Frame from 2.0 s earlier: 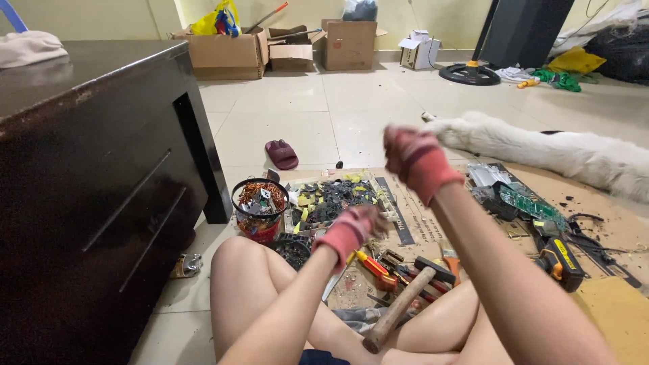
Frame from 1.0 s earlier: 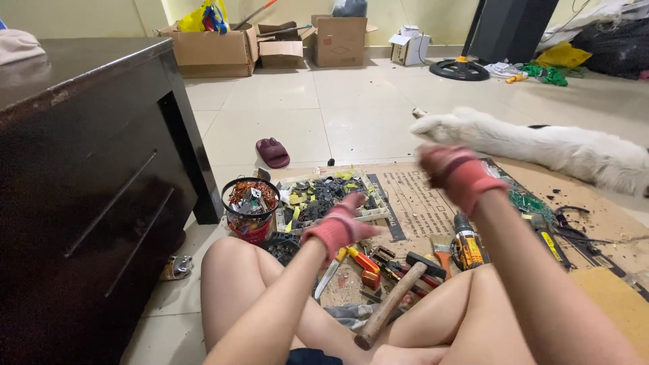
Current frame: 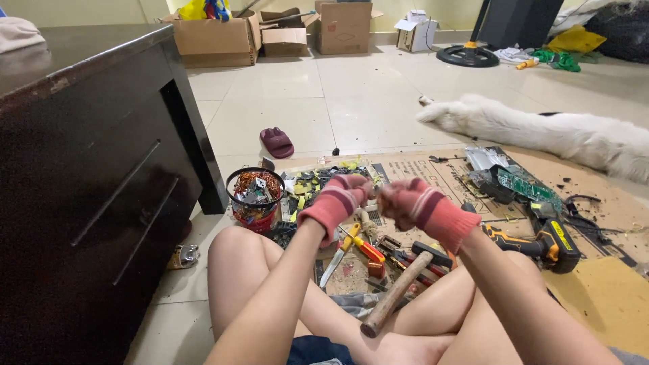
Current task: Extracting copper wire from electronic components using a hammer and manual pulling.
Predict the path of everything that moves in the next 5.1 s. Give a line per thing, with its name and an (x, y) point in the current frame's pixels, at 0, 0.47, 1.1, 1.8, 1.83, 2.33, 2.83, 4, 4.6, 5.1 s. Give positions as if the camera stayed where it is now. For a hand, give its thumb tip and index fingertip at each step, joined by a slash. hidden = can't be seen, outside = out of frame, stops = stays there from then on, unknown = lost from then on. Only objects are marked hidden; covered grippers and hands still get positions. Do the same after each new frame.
small red spool of copper wire: (376, 269) (378, 270) (373, 267) (339, 277) (342, 275) (336, 270) (331, 266) (324, 272) (336, 292) (340, 280)
bunch of thin copper wire: (382, 200) (389, 198) (521, 100) (376, 246) (377, 244) (415, 111) (353, 207) (397, 178) (381, 182) (432, 170)
left hand: (377, 192)/(376, 187) (374, 211)/(382, 213) (337, 237)/(336, 237) (306, 84)/(310, 83) (291, 88)/(293, 86) (380, 225)/(384, 222) (367, 169)/(364, 158) (396, 153)/(391, 162) (370, 207)/(375, 213) (362, 207)/(369, 211)
right hand: (393, 190)/(393, 185) (392, 204)/(384, 197) (558, 78)/(538, 84) (365, 245)/(362, 255) (367, 244)/(364, 254) (431, 86)/(419, 91) (358, 205)/(352, 195) (433, 192)/(401, 195) (381, 191)/(385, 187) (438, 153)/(438, 152)

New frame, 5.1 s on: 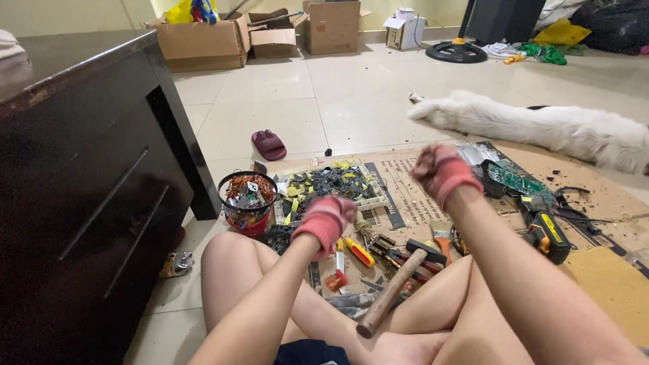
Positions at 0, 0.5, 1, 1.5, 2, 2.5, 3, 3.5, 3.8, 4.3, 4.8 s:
small red spool of copper wire: (336, 281) (367, 232) (363, 282) (381, 277) (340, 243) (322, 250) (321, 252) (332, 256) (342, 263) (327, 297) (344, 233)
bunch of thin copper wire: (422, 167) (360, 191) (376, 176) (425, 174) (423, 222) (391, 262) (376, 257) (391, 255) (386, 228) (395, 93) (359, 174)
left hand: (354, 207)/(362, 210) (358, 162)/(370, 161) (388, 234)/(389, 260) (404, 287)/(403, 276) (372, 260)/(357, 228) (345, 264)/(331, 240) (335, 255)/(335, 241) (325, 245)/(331, 260) (343, 251)/(339, 252) (363, 217)/(365, 220) (353, 149)/(359, 151)
right hand: (427, 150)/(427, 149) (358, 189)/(353, 184) (388, 150)/(385, 160) (439, 156)/(445, 160) (425, 216)/(419, 215) (423, 290)/(407, 264) (373, 260)/(373, 262) (390, 215)/(400, 249) (391, 185)/(393, 214) (416, 46)/(407, 66) (374, 160)/(361, 162)

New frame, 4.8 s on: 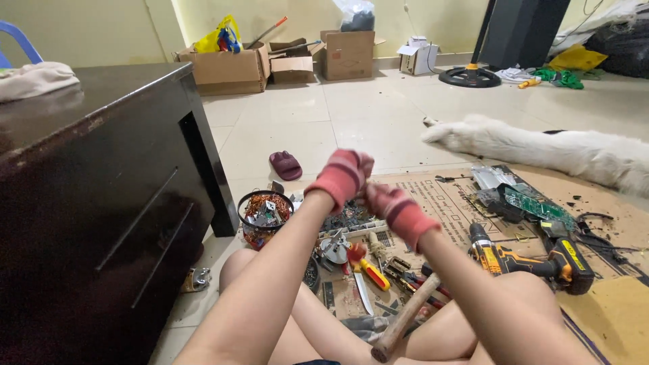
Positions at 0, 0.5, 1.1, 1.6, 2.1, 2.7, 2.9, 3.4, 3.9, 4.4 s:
small red spool of copper wire: (356, 253) (402, 266) (375, 242) (374, 238) (345, 229) (351, 248) (354, 256) (359, 273) (378, 287) (380, 310)
bunch of thin copper wire: (371, 196) (388, 177) (383, 173) (415, 168) (414, 207) (382, 154) (395, 123) (386, 201) (373, 204) (391, 202)
left hand: (366, 171)/(372, 173) (363, 170)/(362, 165) (359, 237)/(360, 231) (394, 244)/(380, 232) (373, 238)/(351, 225) (383, 246)/(383, 241) (390, 249)/(393, 244) (384, 193)/(391, 187) (377, 138)/(379, 135) (336, 211)/(346, 211)
right hand: (386, 183)/(374, 184) (385, 169)/(389, 159) (390, 151)/(386, 154) (424, 148)/(418, 152) (422, 185)/(415, 187) (393, 140)/(387, 141) (407, 108)/(403, 110) (377, 205)/(378, 195) (373, 187)/(372, 187) (401, 190)/(394, 184)

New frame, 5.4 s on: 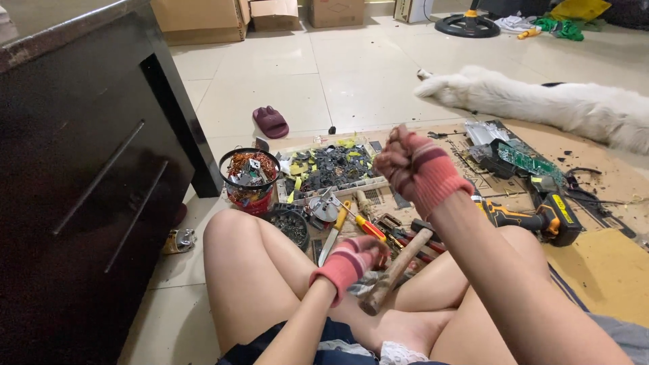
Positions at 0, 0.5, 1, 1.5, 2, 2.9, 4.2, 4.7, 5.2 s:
small red spool of copper wire: (359, 259) (353, 256) (359, 261) (383, 214) (336, 192) (338, 201) (391, 263) (351, 251) (359, 258)
bunch of thin copper wire: (391, 156) (414, 158) (380, 189) (396, 111) (428, 187) (386, 196) (405, 137) (375, 205) (366, 171)
left hand: (382, 252)/(383, 247) (374, 149)/(381, 146) (343, 139)/(353, 141) (401, 226)/(388, 202) (362, 200)/(335, 180) (336, 218)/(343, 194) (361, 168)/(365, 167) (278, 109)/(274, 107) (381, 201)/(387, 196)
right hand: (402, 126)/(398, 133) (431, 170)/(420, 155) (411, 195)/(402, 196) (412, 80)/(403, 88) (431, 192)/(419, 193) (381, 198)/(374, 203) (397, 104)/(399, 99) (370, 187)/(363, 194) (358, 166)/(357, 160)

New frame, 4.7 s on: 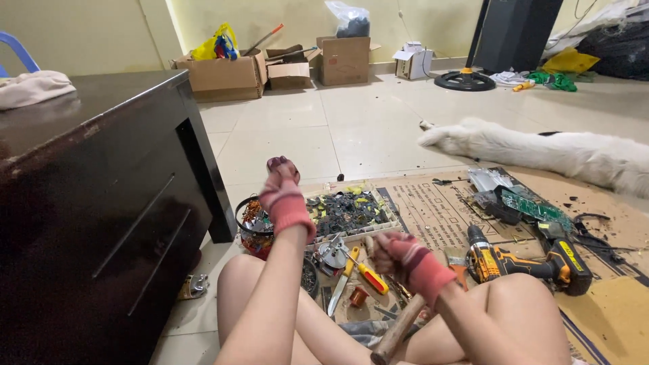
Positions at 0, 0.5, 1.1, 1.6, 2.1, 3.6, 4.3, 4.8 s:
small red spool of copper wire: (358, 297) (365, 304) (365, 304) (363, 296) (363, 278) (353, 324) (360, 326) (320, 307)
bunch of thin copper wire: (380, 251) (370, 220) (387, 244) (405, 228) hidden (405, 193) (382, 204) (434, 203)
left hand: (292, 166)/(289, 164) (385, 248)/(391, 243) (327, 237)/(325, 246) (369, 273)/(374, 265) (394, 220)/(399, 216) (381, 214)/(382, 218) (374, 228)/(369, 229) (366, 221)/(371, 215)
right hand: (375, 234)/(368, 241) (363, 215)/(362, 210) (385, 248)/(378, 241) (399, 212)/(402, 209) (365, 254)/(365, 246) (416, 206)/(409, 199) (404, 190)/(397, 185) (428, 187)/(433, 185)

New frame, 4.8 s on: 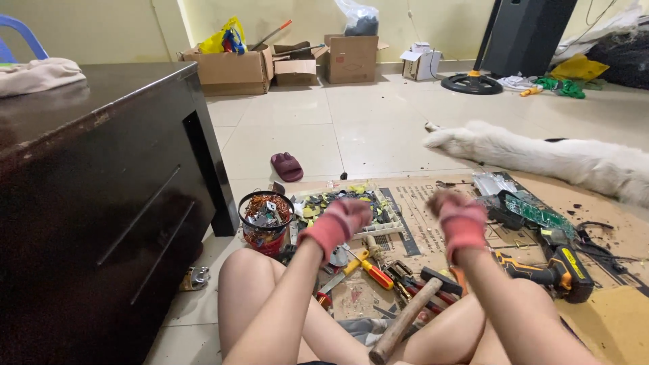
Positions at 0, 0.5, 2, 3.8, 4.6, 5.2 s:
small red spool of copper wire: (322, 300) (327, 300) (341, 311) (380, 271) (368, 247) (378, 295)
bunch of thin copper wire: (438, 203) (379, 257) (389, 223) (390, 208) (381, 210) (392, 210)
left hand: (371, 218)/(375, 212) (367, 183)/(369, 172) (336, 235)/(341, 235) (338, 217)/(339, 214) (377, 209)/(381, 213) (388, 227)/(395, 228)
right hand: (434, 186)/(438, 185) (371, 252)/(366, 248) (393, 204)/(391, 210) (386, 197)/(386, 196) (382, 218)/(381, 201) (392, 192)/(389, 194)

